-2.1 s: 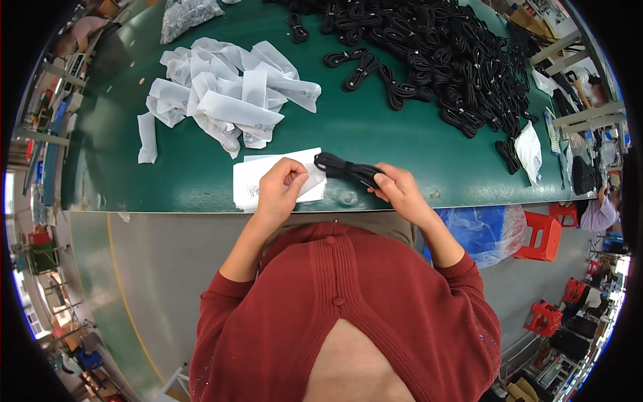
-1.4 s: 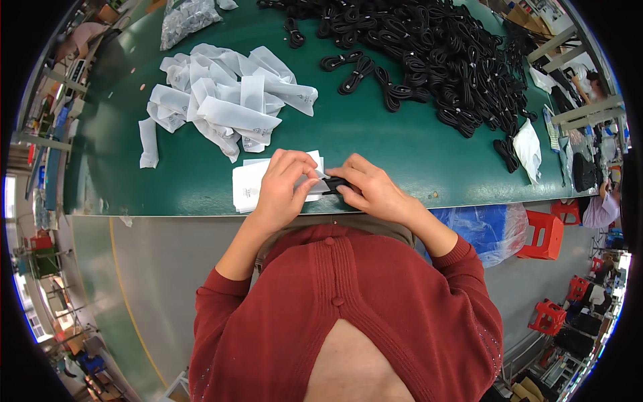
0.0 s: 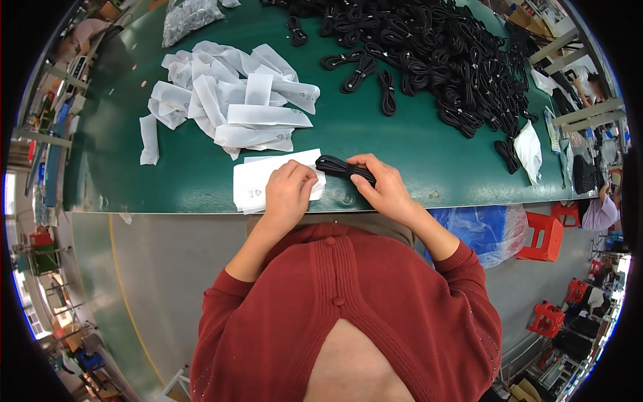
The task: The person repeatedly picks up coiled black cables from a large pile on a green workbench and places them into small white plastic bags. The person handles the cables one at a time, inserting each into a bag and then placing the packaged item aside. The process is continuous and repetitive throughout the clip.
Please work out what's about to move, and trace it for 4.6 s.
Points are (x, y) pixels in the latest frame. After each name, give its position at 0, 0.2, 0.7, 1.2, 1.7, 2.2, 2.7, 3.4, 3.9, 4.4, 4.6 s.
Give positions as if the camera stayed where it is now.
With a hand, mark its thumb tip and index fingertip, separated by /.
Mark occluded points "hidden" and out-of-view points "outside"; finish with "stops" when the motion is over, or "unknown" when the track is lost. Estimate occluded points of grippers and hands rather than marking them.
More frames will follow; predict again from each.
coiled black cable: (345, 170) (343, 173) (337, 182) hidden hidden hidden hidden hidden hidden hidden hidden
coiled black cable: (387, 92) (387, 92) (387, 92) (388, 82) (352, 154) (334, 189) (321, 158) hidden hidden hidden hidden
coiled black cable: (359, 73) (359, 73) (359, 73) (359, 73) (359, 73) (359, 73) (359, 73) (359, 73) (369, 81) (377, 87) (387, 101)
coiled black cable: (342, 59) (342, 59) (342, 59) (342, 59) (342, 59) (342, 59) (342, 59) (342, 59) (336, 63) (351, 91) (351, 91)
small white plastic bag: (279, 181) (279, 180) (285, 183) (237, 104) (248, 122) (248, 122) (248, 122) hidden hidden hidden hidden
small white plastic bag: hidden hidden hidden (279, 179) (279, 181) (282, 187) (294, 170) (273, 124) hidden hidden hidden
pile of white bagged cables: (230, 95) (230, 95) (230, 95) (230, 95) (230, 95) (230, 95) (230, 95) (230, 95) (222, 83) (181, 75) (189, 78)
left hand: (312, 178)/(309, 175) (307, 179)/(303, 177) (313, 181)/(310, 179) (204, 81)/(196, 71) (310, 185)/(309, 179) (313, 188)/(311, 184) (302, 162)/(297, 159) (246, 94)/(257, 92) (306, 128)/(317, 104) (240, 91)/(248, 72) (263, 130)/(261, 117)
right hand: (354, 177)/(352, 161) (353, 182)/(352, 164) (338, 183)/(337, 166) (380, 100)/(388, 83) (358, 162)/(355, 139) (342, 192)/(331, 179) (321, 171)/(318, 147) (314, 126)/(314, 108) (337, 78)/(337, 55) (370, 112)/(370, 84) (391, 117)/(396, 101)

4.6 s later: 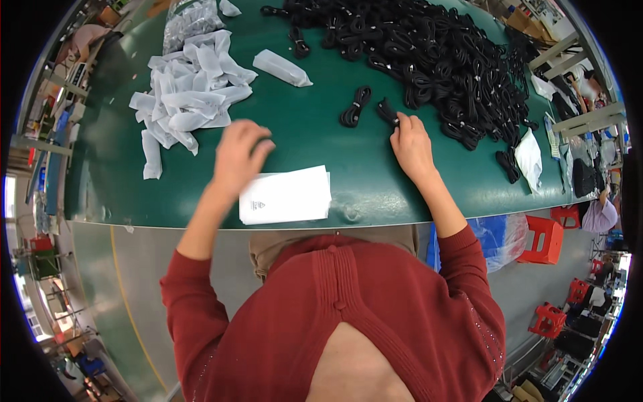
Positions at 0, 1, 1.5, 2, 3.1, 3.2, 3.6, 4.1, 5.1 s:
coiled black cable: (390, 115) (345, 201) (339, 196) hidden hidden hidden hidden hidden hidden
coiled black cable: (355, 107) (355, 107) (355, 107) (368, 109) (346, 206) (346, 199) hidden hidden hidden
coiled black cable: hidden hidden hidden hidden hidden hidden hidden (417, 88) (347, 204)
small white plastic bag: (284, 196) (284, 198) (296, 198) (231, 112) stops
small white plastic bag: hidden hidden hidden (286, 199) (295, 207) (299, 204) (266, 119) (261, 110) (261, 110)
left hand: (267, 146)/(265, 133) (309, 197)/(310, 196) (314, 190)/(311, 187) (248, 142)/(246, 127) (323, 203)/(321, 200) (321, 197)/(319, 195) (223, 99)/(218, 89) (317, 200)/(313, 196) (315, 195)/(313, 194)
right hand: (394, 130)/(399, 114) (351, 206)/(340, 191) (333, 203)/(328, 184) (350, 124)/(367, 106) (342, 194)/(339, 191) (337, 198)/(332, 185) (401, 104)/(410, 88) (404, 97)/(418, 95) (352, 206)/(349, 194)

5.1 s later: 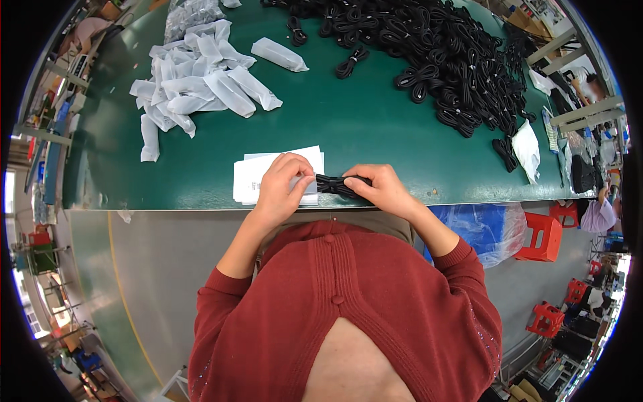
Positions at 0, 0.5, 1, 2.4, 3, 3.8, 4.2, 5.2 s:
coiled black cable: (342, 186) (335, 179) (310, 163) hidden hidden hidden hidden hidden
coiled black cable: (414, 76) (414, 76) (414, 76) (332, 183) (325, 174) hidden hidden hidden
coiled black cable: hidden hidden hidden (422, 88) (422, 88) (418, 87) (384, 117) (306, 136)
small white plastic bag: (279, 179) (281, 181) (292, 181) (249, 90) (249, 90) hidden hidden hidden
small white plastic bag: hidden hidden hidden (282, 180) (295, 172) (260, 82) (260, 82) hidden
small white plastic bag: hidden hidden hidden hidden hidden (279, 176) (279, 177) (285, 142)
left hand: (309, 176)/(307, 174) (303, 176)/(300, 175) (293, 153)/(292, 150) (309, 176)/(307, 174) (305, 159)/(302, 155) (306, 176)/(304, 165) (309, 179)/(305, 178) (276, 125)/(277, 125)
right hand: (347, 187)/(344, 176) (344, 181)/(341, 164) (325, 172)/(318, 154) (340, 188)/(329, 173) (322, 184)/(338, 174) (406, 96)/(415, 86) (388, 126)/(390, 120) (336, 151)/(336, 129)

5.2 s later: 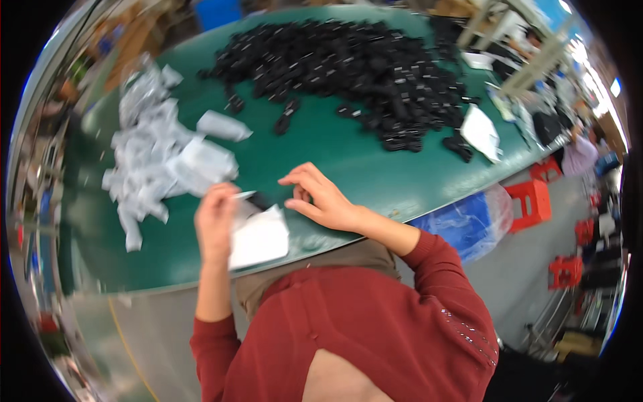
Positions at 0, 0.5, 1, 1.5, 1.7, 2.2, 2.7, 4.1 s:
coiled black cable: (354, 113) (343, 126) (324, 119) (307, 228) (305, 226) (295, 227) (293, 227) hidden
coiled black cable: hidden hidden hidden (342, 144) (342, 144) (342, 144) (342, 144) (309, 231)
small white plastic bag: (244, 209) (185, 156) (178, 167) (178, 167) (178, 167) (178, 167) (178, 167) hidden
left hand: (231, 197)/(233, 196) (160, 144)/(167, 139) (277, 241)/(274, 233) (275, 233)/(272, 233) (274, 234)/(271, 234) (270, 232)/(267, 231) (267, 222)/(264, 221) (280, 237)/(280, 235)
right hand: (289, 205)/(284, 186) (349, 130)/(350, 128) (329, 130)/(327, 118) (294, 201)/(301, 192) (304, 240)/(319, 222) (309, 232)/(297, 216) (290, 234)/(280, 217) (307, 222)/(304, 221)

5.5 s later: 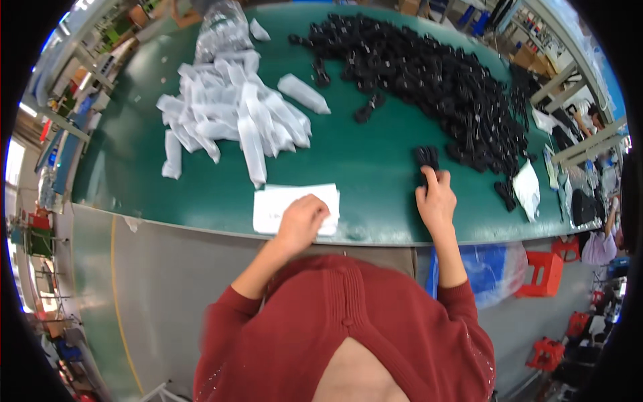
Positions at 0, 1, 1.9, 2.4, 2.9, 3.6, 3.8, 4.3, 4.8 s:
coiled black cable: (429, 164) (356, 218) (350, 218) (343, 219) hidden hidden hidden hidden hidden
coiled black cable: hidden (433, 166) (433, 166) (433, 166) (431, 159) (354, 211) (348, 221) (349, 206) hidden
small white plastic bag: (295, 209) (294, 211) (295, 212) (303, 212) (273, 116) (275, 118) (275, 118) (275, 118) hidden
small white plastic bag: hidden hidden hidden hidden (299, 209) (295, 211) (296, 212) (307, 211) (276, 124)
left hand: (326, 213)/(322, 212) (322, 210)/(321, 208) (319, 210)/(317, 209) (323, 209)/(321, 207) (236, 104)/(232, 92) (322, 215)/(320, 212) (323, 215)/(320, 212) (329, 206)/(325, 204) (300, 172)/(298, 160)
right hand: (424, 186)/(425, 168) (372, 210)/(371, 215) (363, 211)/(365, 214) (349, 215)/(352, 212) (418, 160)/(432, 147) (362, 221)/(355, 201) (357, 227)/(346, 210) (344, 207)/(338, 190) (361, 120)/(371, 110)

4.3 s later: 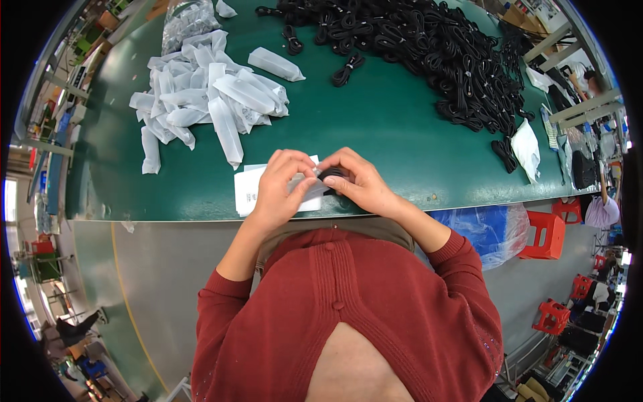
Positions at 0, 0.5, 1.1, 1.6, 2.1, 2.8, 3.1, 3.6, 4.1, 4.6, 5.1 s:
coiled black cable: (348, 70) (354, 71) (346, 171) (341, 188) (325, 166) hidden hidden hidden hidden hidden hidden
coiled black cable: hidden hidden hidden hidden hidden hidden hidden (354, 142) (342, 166) (343, 197) hidden
small white plastic bag: (289, 187) (246, 100) (268, 112) stops
small white plastic bag: hidden (281, 187) (279, 187) (283, 188) (304, 174) (266, 69) stops
small white plastic bag: hidden hidden hidden hidden hidden (281, 184) (281, 184) (278, 187) (279, 188) (284, 194) (231, 121)
left hand: (312, 179)/(307, 177) (276, 147)/(272, 134) (307, 186)/(304, 183) (312, 190)/(310, 188) (305, 161)/(304, 163) (292, 178)/(291, 167) (313, 192)/(310, 182) (308, 184)/(304, 182) (304, 181)/(301, 178) (311, 188)/(308, 187) (201, 104)/(196, 98)
right hand: (328, 179)/(320, 161) (341, 84)/(350, 73) (354, 176)/(349, 163) (344, 175)/(337, 183) (333, 180)/(331, 161) (441, 84)/(464, 73) (405, 111)/(423, 83) (384, 136)/(381, 117) (362, 175)/(360, 163) (350, 193)/(345, 195) (378, 155)/(379, 130)

